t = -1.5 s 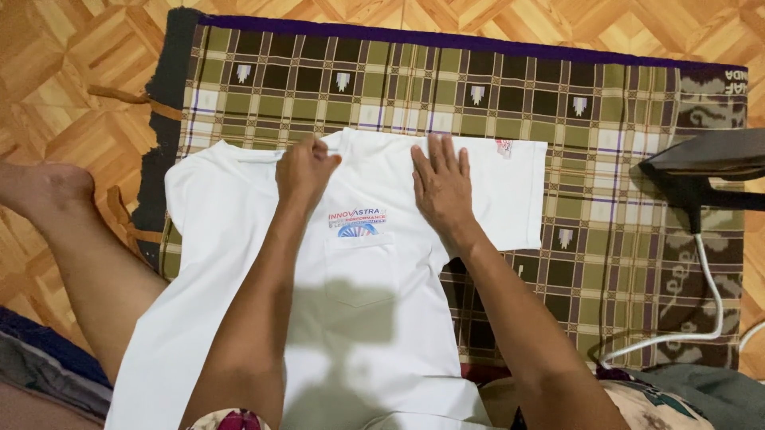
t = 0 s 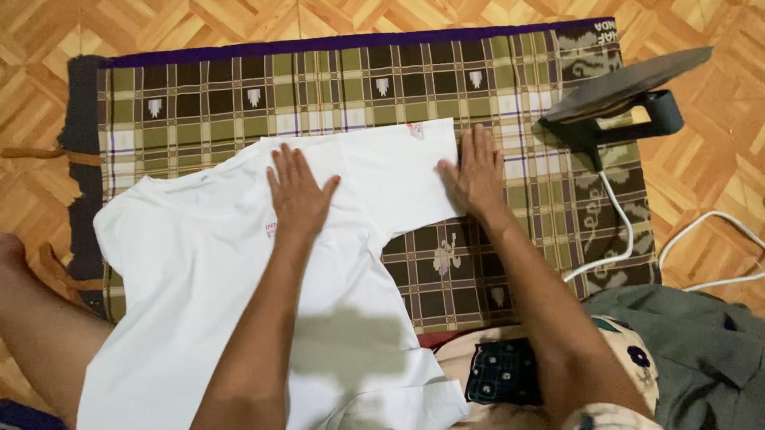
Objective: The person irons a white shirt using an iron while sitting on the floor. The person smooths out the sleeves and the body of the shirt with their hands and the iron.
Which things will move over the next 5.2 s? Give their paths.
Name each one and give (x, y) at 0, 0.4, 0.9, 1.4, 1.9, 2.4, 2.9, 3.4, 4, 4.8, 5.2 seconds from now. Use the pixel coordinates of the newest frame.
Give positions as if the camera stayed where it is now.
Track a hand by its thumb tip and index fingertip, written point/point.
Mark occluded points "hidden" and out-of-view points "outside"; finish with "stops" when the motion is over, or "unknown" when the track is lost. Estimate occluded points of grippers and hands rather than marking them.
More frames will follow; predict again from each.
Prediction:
white T-shirt: (257, 293) (252, 313) stops
electric iron: (616, 107) (616, 107) (616, 107) (608, 101) (487, 204) (475, 214) (463, 194) (463, 169) (462, 218) (422, 201) (422, 192)
left hand: (339, 173)/(297, 151) (424, 260)/(407, 221) (359, 237)/(340, 210) (286, 264)/(264, 246) (339, 221)/(326, 208) (371, 199)/(368, 178) (285, 265)/(267, 247) stops
right hand: (437, 163)/(464, 132) (532, 213)/(532, 208) (615, 136)/(612, 139) (631, 112)/(666, 97) (468, 178)/(498, 173) (457, 195)/(484, 194) (447, 171)/(475, 171) (447, 139)/(474, 143) (435, 210)/(469, 207) (401, 182)/(429, 185) (403, 169)/(428, 174)

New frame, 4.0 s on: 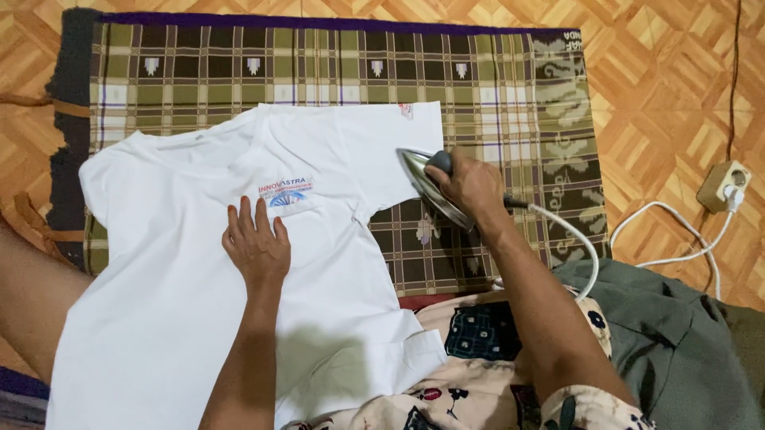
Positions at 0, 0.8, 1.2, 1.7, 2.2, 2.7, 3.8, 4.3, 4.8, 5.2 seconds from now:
white T-shirt: (233, 275) (233, 275) (233, 275) (233, 275) (233, 275) (233, 275) (233, 275) (246, 284) (251, 273) (247, 275)
electric iron: (446, 186) (409, 172) (408, 165) (405, 156) (384, 155) (385, 161) (449, 203) (438, 193) (424, 190) (422, 181)
left hand: (276, 219)/(261, 203) (277, 222)/(262, 206) (276, 222)/(261, 206) (276, 222)/(261, 207) (275, 222)/(260, 206) (277, 223)/(262, 207) (340, 250)/(337, 233) (333, 250)/(332, 259) (280, 234)/(273, 223) (288, 218)/(289, 217)
right hand: (424, 172)/(453, 173) (393, 148)/(418, 153) (395, 138)/(417, 145) (388, 124)/(410, 130) (362, 125)/(390, 126) (359, 147)/(386, 140) (432, 208)/(453, 202) (416, 200)/(438, 183) (396, 201)/(418, 182) (390, 190)/(414, 170)

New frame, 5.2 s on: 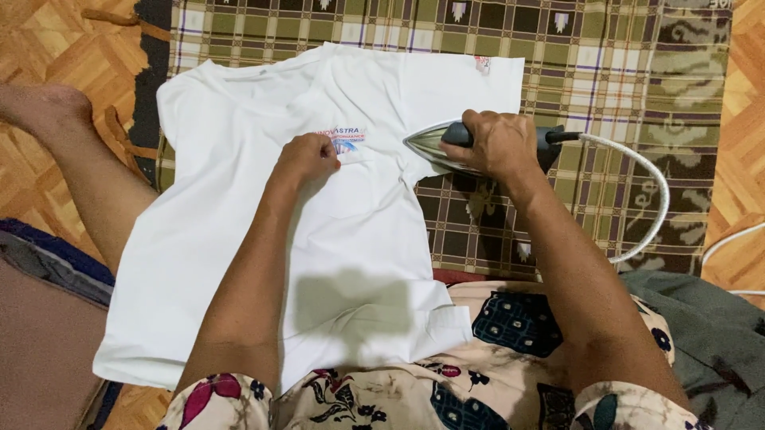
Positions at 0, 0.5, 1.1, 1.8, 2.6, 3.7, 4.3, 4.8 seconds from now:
white T-shirt: (285, 215) (277, 213) (271, 216) (274, 220) (276, 222) (272, 196) (274, 200) (274, 205)
electric iron: (478, 147) (463, 136) (446, 134) (449, 143) (430, 121) (408, 85) (391, 93) (377, 84)
left hand: (331, 165)/(332, 165) (334, 174)/(332, 170) (320, 173)/(319, 164) (298, 155)/(295, 147) (292, 157)/(289, 149) (326, 48)/(318, 43) (313, 47)/(318, 49) (297, 57)/(293, 54)
right hand: (440, 152)/(471, 133) (427, 144)/(457, 127) (413, 144)/(439, 124) (414, 153)/(446, 135) (393, 103)/(426, 96) (379, 59)/(411, 60) (352, 79)/(383, 73) (344, 67)/(370, 57)

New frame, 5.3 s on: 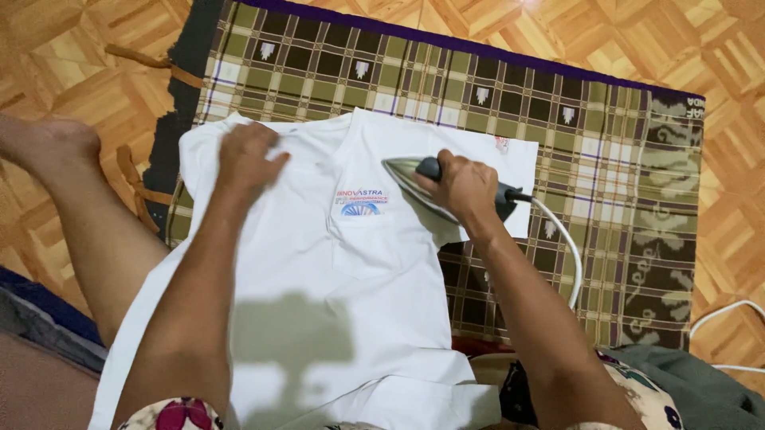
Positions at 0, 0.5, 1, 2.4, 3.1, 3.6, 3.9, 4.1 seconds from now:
white T-shirt: (301, 275) (299, 272) (304, 276) (307, 289) (302, 275) (304, 254) (323, 251) (324, 280)
electric iron: (445, 188) (434, 194) (421, 155) (560, 222) (691, 245) (705, 240) stops
left hand: (287, 155)/(277, 145) (312, 171)/(307, 166) (299, 176)/(296, 170) (171, 254)/(172, 267) (296, 164)/(294, 153) (468, 146)/(475, 117) (472, 138)/(477, 140) (398, 187)/(410, 179)
right hand: (412, 182)/(442, 175) (403, 190)/(430, 181) (387, 147)/(413, 137) (565, 210)/(571, 187) (697, 254)/(722, 255) (685, 258)/(708, 254) (669, 312)/(677, 300) (649, 293)/(643, 294)

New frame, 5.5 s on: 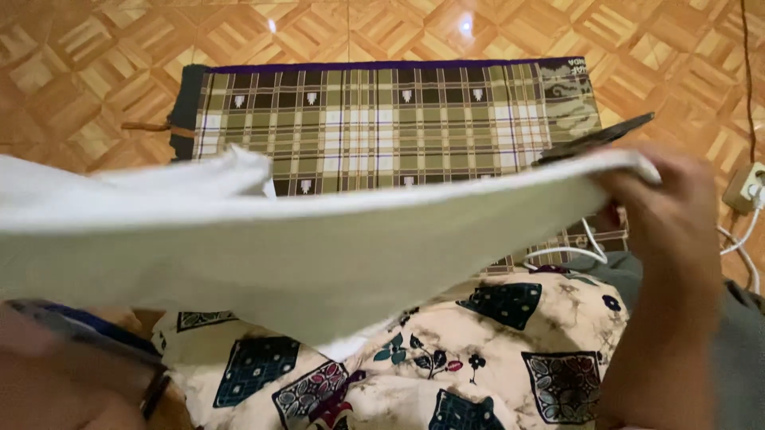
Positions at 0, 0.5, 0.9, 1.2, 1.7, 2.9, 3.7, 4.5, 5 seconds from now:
white T-shirt: (287, 245) (304, 15) (379, 75) (365, 150) (369, 158) stops
right hand: (587, 169)/(580, 158) outside (631, 110)/(627, 126) (518, 213)/(514, 207) (532, 219)/(536, 213) (500, 243)/(520, 243) (537, 246)/(547, 240) (525, 243)/(536, 244) (524, 244)/(532, 247)

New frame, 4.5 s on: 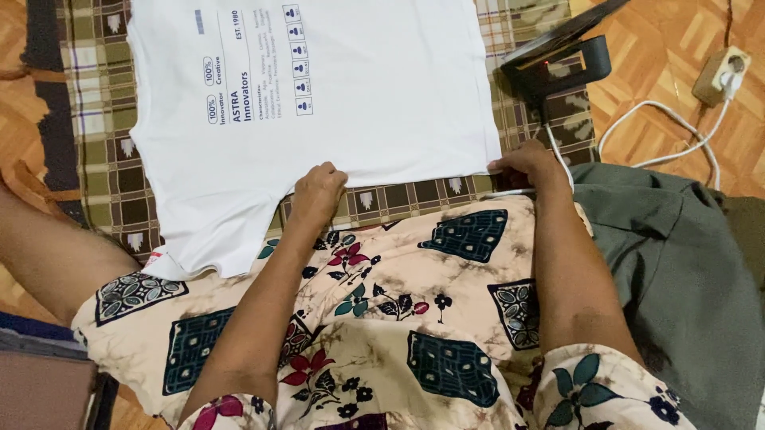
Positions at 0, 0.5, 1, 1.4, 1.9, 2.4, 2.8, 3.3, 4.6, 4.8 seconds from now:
electric iron: (558, 57) (558, 57) (558, 57) (558, 57) (550, 43) (444, 124) (428, 153) (395, 152) (380, 163) (452, 145)
left hand: (343, 187)/(342, 188) (341, 183)/(341, 185) (347, 195)/(354, 187) (379, 190)/(361, 165) (405, 216)/(401, 190) (300, 190)/(305, 192) (296, 193)/(304, 196) (269, 213)/(266, 212) (256, 231)/(257, 229) (264, 228)/(262, 224)
right hand: (490, 171)/(501, 170) (489, 172)/(498, 174) (494, 180)/(505, 170) (542, 106)/(567, 103) (559, 46)/(581, 40) (425, 131)/(445, 111) (416, 167)/(429, 145) (380, 164)/(393, 142) (365, 176)/(378, 151) (428, 147)/(455, 128)

